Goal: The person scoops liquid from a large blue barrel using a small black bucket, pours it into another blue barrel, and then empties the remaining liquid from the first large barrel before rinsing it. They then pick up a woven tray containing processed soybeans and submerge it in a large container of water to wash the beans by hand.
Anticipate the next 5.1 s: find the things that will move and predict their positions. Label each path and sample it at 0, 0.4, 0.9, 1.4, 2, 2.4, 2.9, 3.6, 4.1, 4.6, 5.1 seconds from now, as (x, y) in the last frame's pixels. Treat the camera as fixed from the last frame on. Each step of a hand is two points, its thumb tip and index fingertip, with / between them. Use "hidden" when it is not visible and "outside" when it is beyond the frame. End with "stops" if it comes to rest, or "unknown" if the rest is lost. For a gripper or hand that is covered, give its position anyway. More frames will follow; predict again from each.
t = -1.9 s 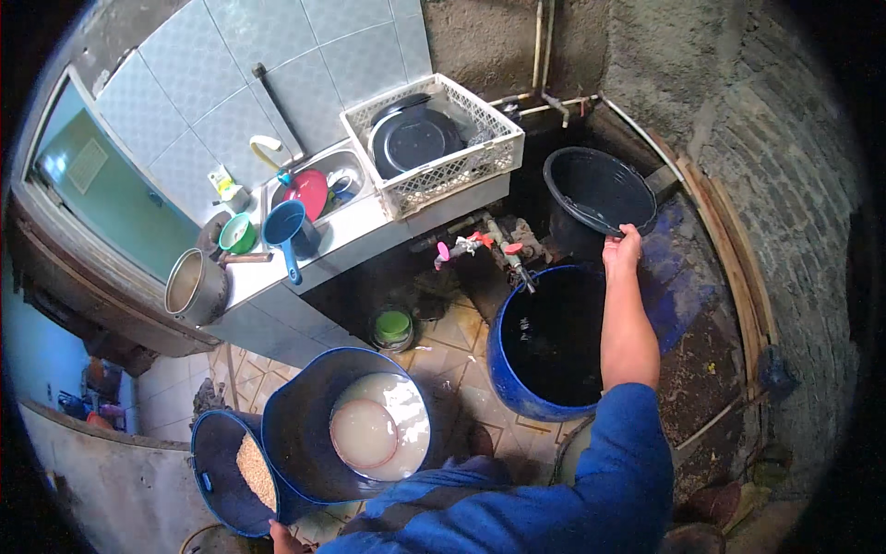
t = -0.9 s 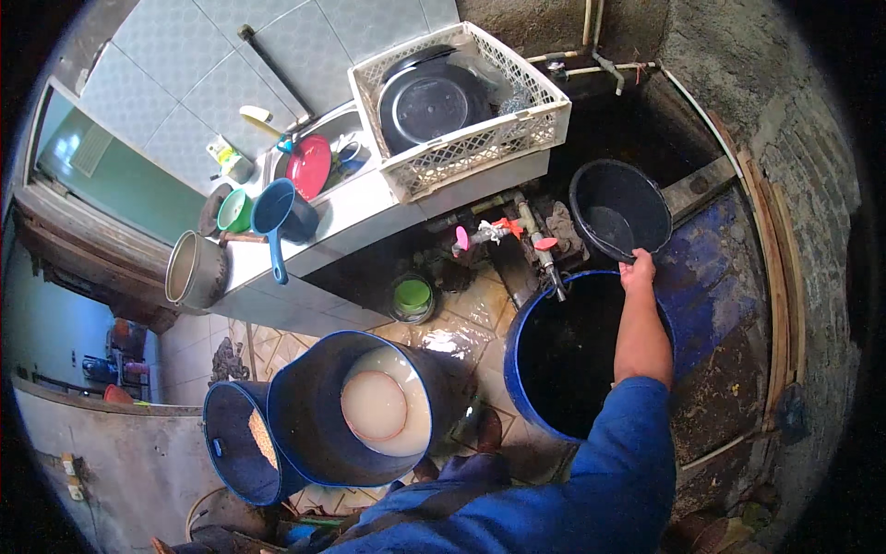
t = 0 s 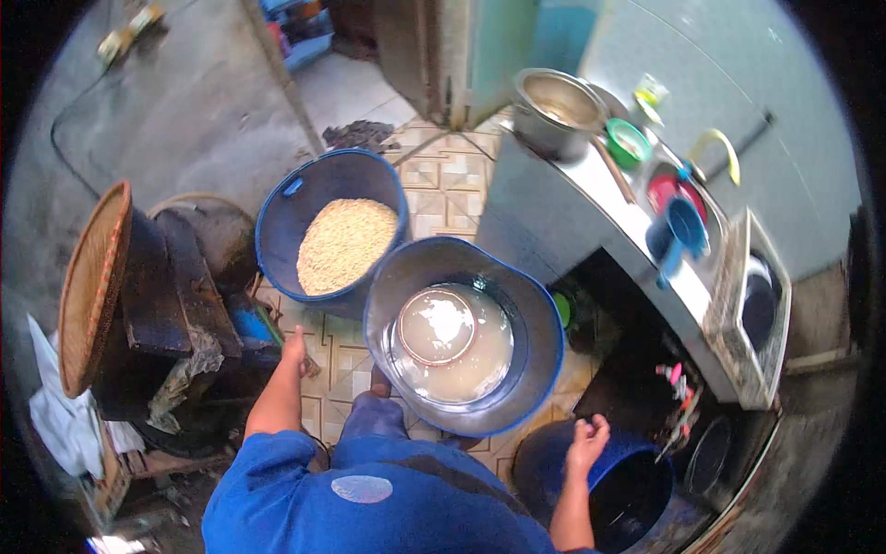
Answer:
blue handled barrel of soybeans: (332, 231) (332, 231) (333, 220) (338, 211) (358, 179) (376, 157) (387, 161) (387, 162) (392, 166) (388, 160) (391, 158)
left hand: (298, 324)/(301, 335) (296, 297)/(285, 309) (291, 289)/(276, 293) (283, 289)/(273, 300) (324, 262)/(307, 280) (338, 222)/(317, 233) (356, 196)/(337, 192) (348, 182)/(330, 180) (354, 184)/(328, 190) (348, 182)/(329, 178) (348, 185)/(328, 180)
right hand: (580, 422)/(595, 416) (444, 305)/(460, 287) (404, 237)/(423, 212) (416, 236)/(426, 205) (450, 188)/(450, 158) (469, 173)/(472, 150) (467, 177)/(473, 164) (575, 316)/(611, 300) (580, 334)/(612, 324) (458, 190)/(465, 197) (420, 206)/(423, 213)

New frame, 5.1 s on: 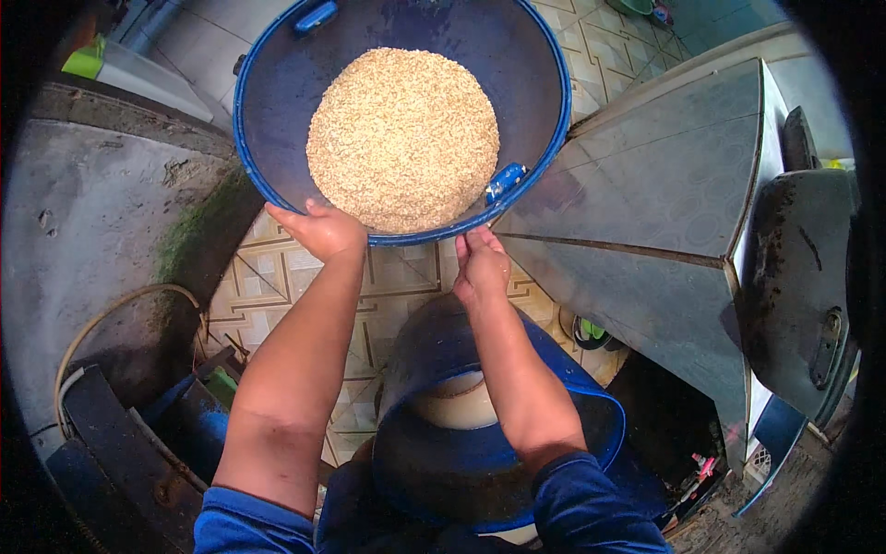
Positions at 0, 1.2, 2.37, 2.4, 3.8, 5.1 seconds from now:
blue handled barrel of soybeans: (401, 118) (404, 120) (405, 110) (410, 108) (412, 151) (392, 169)
left hand: (310, 203)/(267, 207) (310, 201)/(267, 207) (325, 205)/(276, 210) (328, 203)/(278, 208) (314, 221)/(271, 229) (343, 295)/(316, 269)
right hand: (471, 224)/(474, 220) (521, 176)/(524, 168) (528, 198)/(529, 194) (529, 198)/(530, 195) (527, 376)/(535, 370) (549, 399)/(581, 384)

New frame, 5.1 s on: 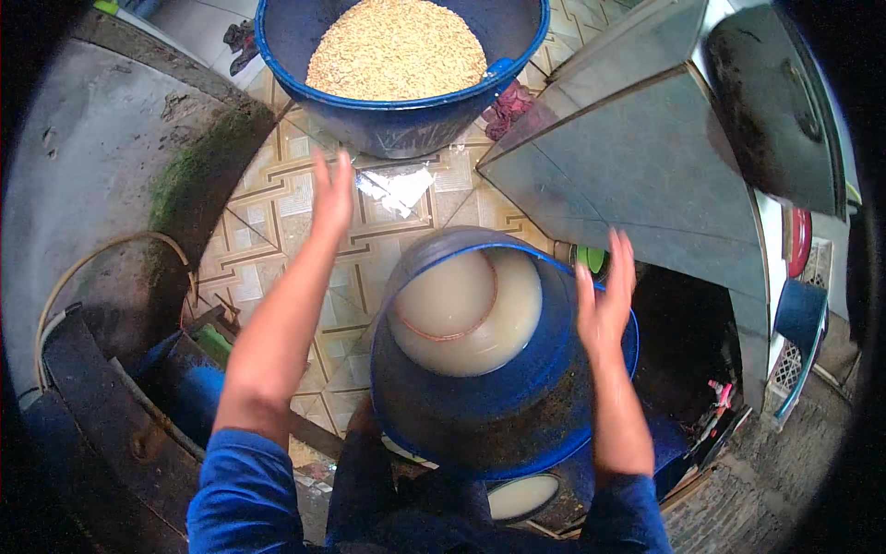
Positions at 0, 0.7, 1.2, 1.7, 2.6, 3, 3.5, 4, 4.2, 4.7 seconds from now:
blue barrel with warped rim: (498, 353) (500, 356) (470, 325) (434, 313) (369, 289) (351, 273) (357, 276) (373, 289) (352, 294) (383, 276)
round woven bamboo sieve basket: (444, 295) (444, 295) (444, 295) (444, 295) (444, 295) (390, 233) (396, 266) (396, 289) (452, 295) (624, 446)
left hand: (344, 155)/(316, 153) (390, 287)/(379, 293) (432, 189)/(413, 190) (320, 205)/(311, 206) (221, 213)/(216, 215) (230, 207)/(223, 208) (225, 206)/(220, 214) (229, 195)/(224, 196) (231, 199)/(227, 204) (236, 176)/(228, 170)
right hand: (585, 268)/(617, 233) (610, 404)/(600, 412) (537, 439)/(521, 454) (548, 402)/(548, 407) (486, 357)/(513, 339) (399, 294)/(399, 278) (390, 315)/(389, 305) (442, 297)/(439, 299) (526, 361)/(513, 339) (612, 547)/(622, 520)

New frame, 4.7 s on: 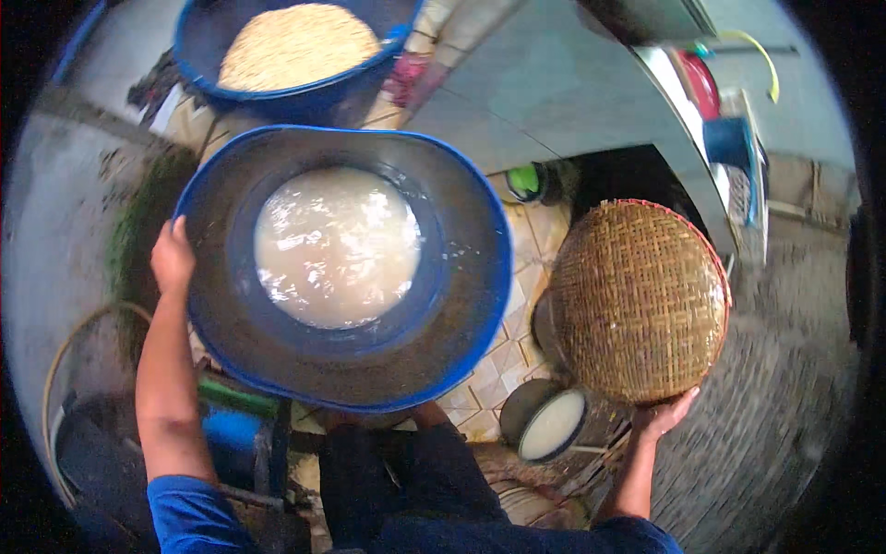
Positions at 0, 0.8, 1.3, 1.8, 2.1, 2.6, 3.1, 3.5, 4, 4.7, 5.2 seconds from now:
blue barrel with warped rim: (343, 266) (321, 251) (361, 255) (363, 257) (389, 264) (462, 283) (505, 283) (522, 274) (507, 269) (549, 278) (554, 290)
round woven bamboo sieve basket: (640, 302) (506, 383) (485, 360) stops
left hand: (179, 217)/(170, 221) (163, 201)/(149, 208) (176, 205)/(166, 214) (179, 222)/(162, 229) (195, 242)/(181, 256) (346, 312)/(313, 278) (519, 338)/(502, 273) (524, 336)/(507, 280) (534, 369)/(511, 332) (553, 338)/(532, 292) (528, 337)/(530, 273)
right hand: (696, 388)/(686, 364) (497, 409)/(509, 406) (493, 292)/(493, 292) (491, 298)/(488, 305) (508, 296)/(504, 302) (537, 290)/(532, 297) (542, 284)/(543, 284) (482, 274)/(488, 266) (389, 271)/(379, 273) (374, 298)/(366, 284) (450, 291)/(444, 289)

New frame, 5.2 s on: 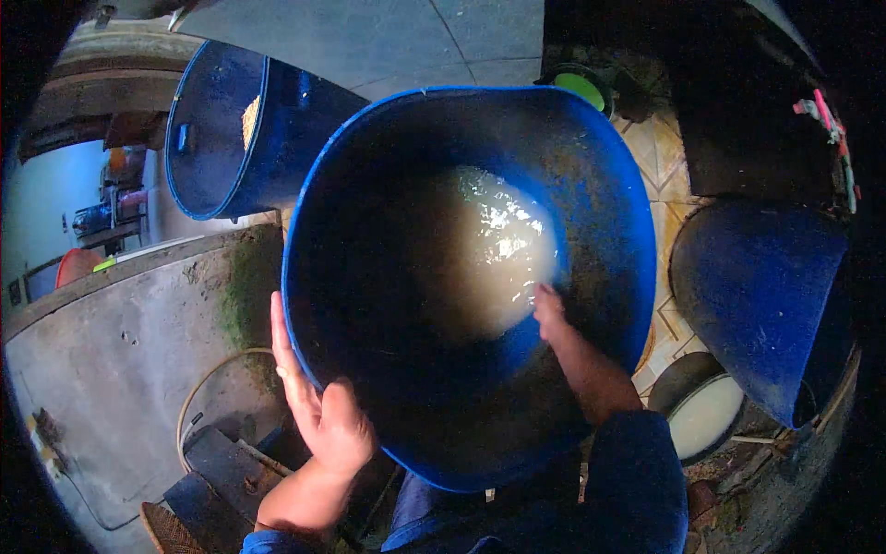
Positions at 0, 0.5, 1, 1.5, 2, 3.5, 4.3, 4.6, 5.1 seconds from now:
blue barrel with warped rim: (468, 284) (445, 275) (465, 298) (550, 277) (555, 247) (598, 255) (602, 260) (610, 263) (571, 261)
left hand: (345, 380)/(282, 296) (344, 391)/(271, 328) (374, 381)/(300, 307) (409, 326)/(370, 273) (340, 262)/(352, 260) (350, 279)/(361, 268) (355, 281)/(382, 268) (361, 261)/(393, 257) (324, 270)/(358, 263)
right hand: (534, 285)/(532, 284) (441, 272)/(432, 275) (442, 458)/(410, 406) (519, 415)/(532, 398) (634, 367)/(641, 347) (679, 358)/(688, 347) (685, 355)/(695, 343) (695, 355)/(703, 342) (653, 354)/(665, 347)

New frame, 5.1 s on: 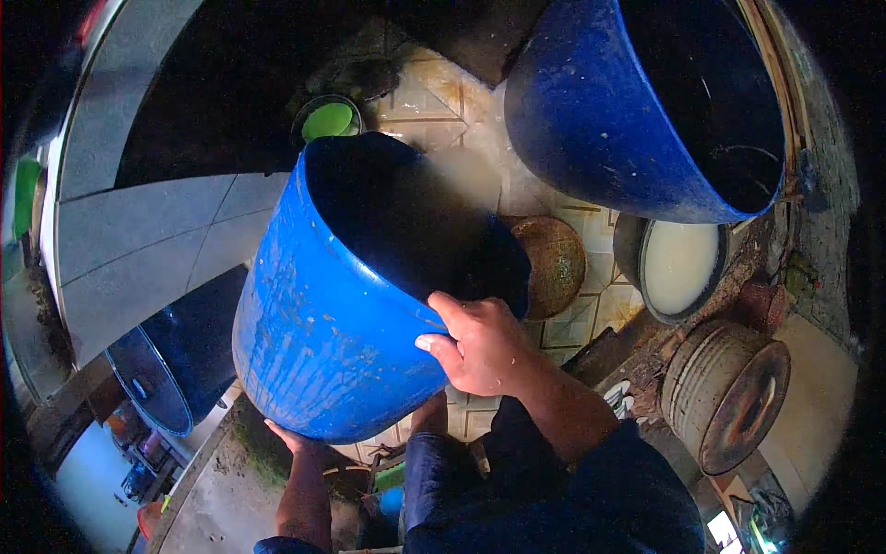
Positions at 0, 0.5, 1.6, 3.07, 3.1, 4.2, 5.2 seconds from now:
blue barrel with warped rim: (377, 287) (372, 291) (379, 269) (375, 279) (374, 279) (378, 275) (439, 220)
right hand: (423, 342)/(437, 322) (398, 363)/(411, 346) (417, 342)/(434, 326) (431, 339)/(445, 323) (431, 342)/(445, 325) (439, 325)/(455, 310) (453, 309)/(468, 297)

